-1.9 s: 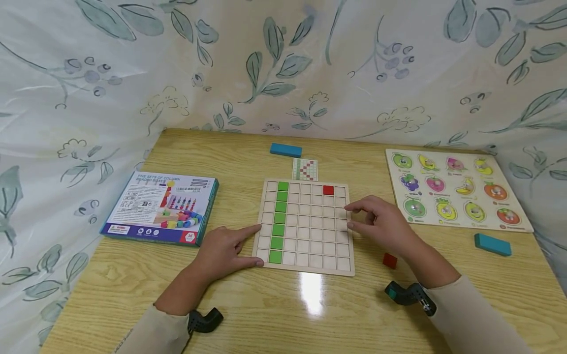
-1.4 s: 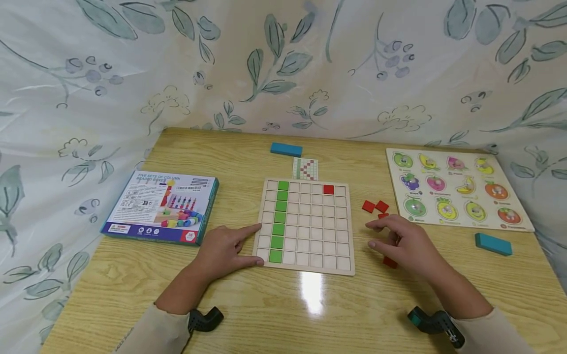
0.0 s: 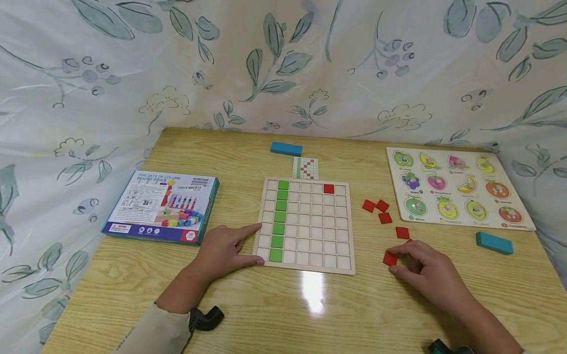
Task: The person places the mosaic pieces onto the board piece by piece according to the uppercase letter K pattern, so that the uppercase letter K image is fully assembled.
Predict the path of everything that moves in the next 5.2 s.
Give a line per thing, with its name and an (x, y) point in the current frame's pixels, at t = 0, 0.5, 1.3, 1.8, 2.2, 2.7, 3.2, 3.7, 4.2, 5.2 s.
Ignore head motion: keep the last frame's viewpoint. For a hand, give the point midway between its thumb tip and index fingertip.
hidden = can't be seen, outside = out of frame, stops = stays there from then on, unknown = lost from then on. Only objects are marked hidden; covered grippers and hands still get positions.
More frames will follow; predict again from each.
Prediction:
red square mosaic tile: (390, 259) (389, 259) (376, 247) (360, 232) (347, 224) (331, 208) (322, 198) (317, 198) stops
right hand: (393, 262) (391, 261) (378, 251) (360, 235) (347, 226) (331, 210) (322, 198) (318, 198) (318, 199) (325, 207)

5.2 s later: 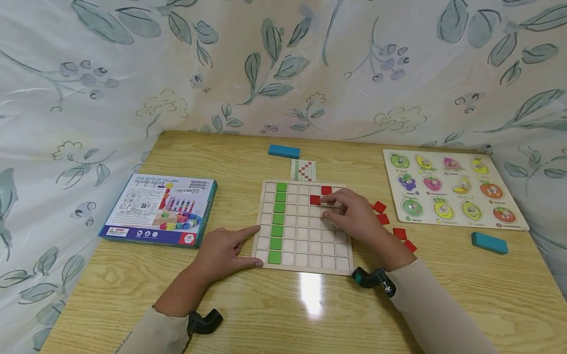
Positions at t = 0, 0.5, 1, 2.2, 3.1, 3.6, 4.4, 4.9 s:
red square mosaic tile: (410, 246) (410, 246) (410, 246) (410, 246) (407, 247) (398, 243) (368, 228) (345, 220)
right hand: (324, 209) (338, 217) (362, 227) (413, 249) (412, 248) (403, 246) (372, 231) (348, 222)

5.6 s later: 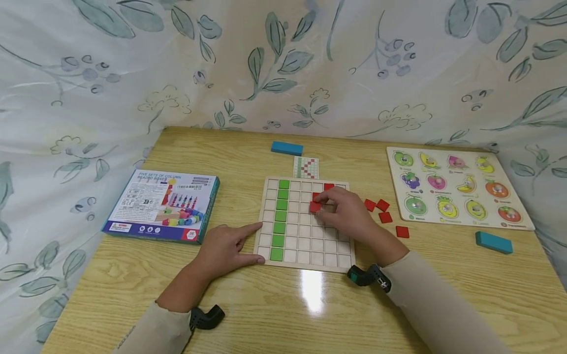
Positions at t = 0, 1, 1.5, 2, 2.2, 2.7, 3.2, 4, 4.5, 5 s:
right hand: (318, 208) (307, 209) (311, 209) (323, 214) (331, 217) (352, 226) (377, 232) (407, 232) (407, 234) (402, 234)

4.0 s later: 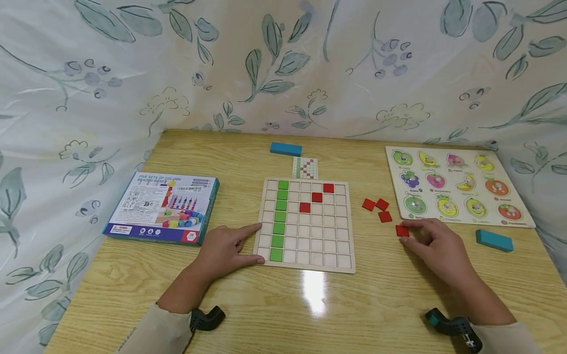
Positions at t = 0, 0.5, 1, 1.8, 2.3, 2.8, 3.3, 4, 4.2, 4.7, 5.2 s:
red square mosaic tile: (402, 231) (402, 231) (398, 231) (369, 225) (344, 221) (321, 222) (303, 222) (292, 218) stops
right hand: (407, 231) (407, 233) (401, 233) (372, 228) (347, 224) (323, 224) (305, 224) (293, 221) stops

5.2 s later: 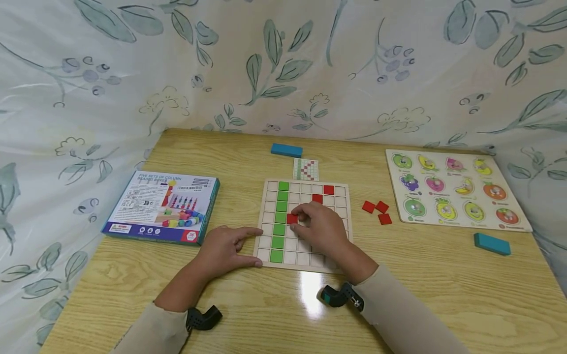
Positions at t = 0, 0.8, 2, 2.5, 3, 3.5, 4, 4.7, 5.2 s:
red square mosaic tile: (384, 219) (384, 219) (384, 219) (384, 219) (384, 219) (384, 221) (383, 223) (380, 224) (365, 224)
right hand: (294, 222) (295, 221) (320, 226) (350, 226) (382, 220) (387, 223) (387, 224) (383, 225) (368, 226)

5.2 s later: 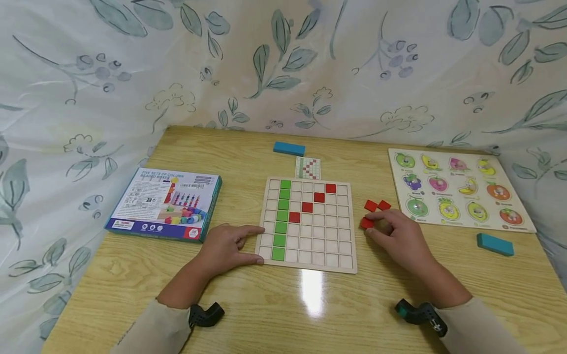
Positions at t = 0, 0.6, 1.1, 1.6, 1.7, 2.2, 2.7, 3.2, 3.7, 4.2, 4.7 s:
red square mosaic tile: (367, 223) (340, 226) (320, 229) (307, 230) stops
right hand: (370, 225) (342, 227) (320, 231) (308, 231) (309, 232) (308, 233) (307, 234) (314, 231) (324, 225) (342, 219) (364, 208)

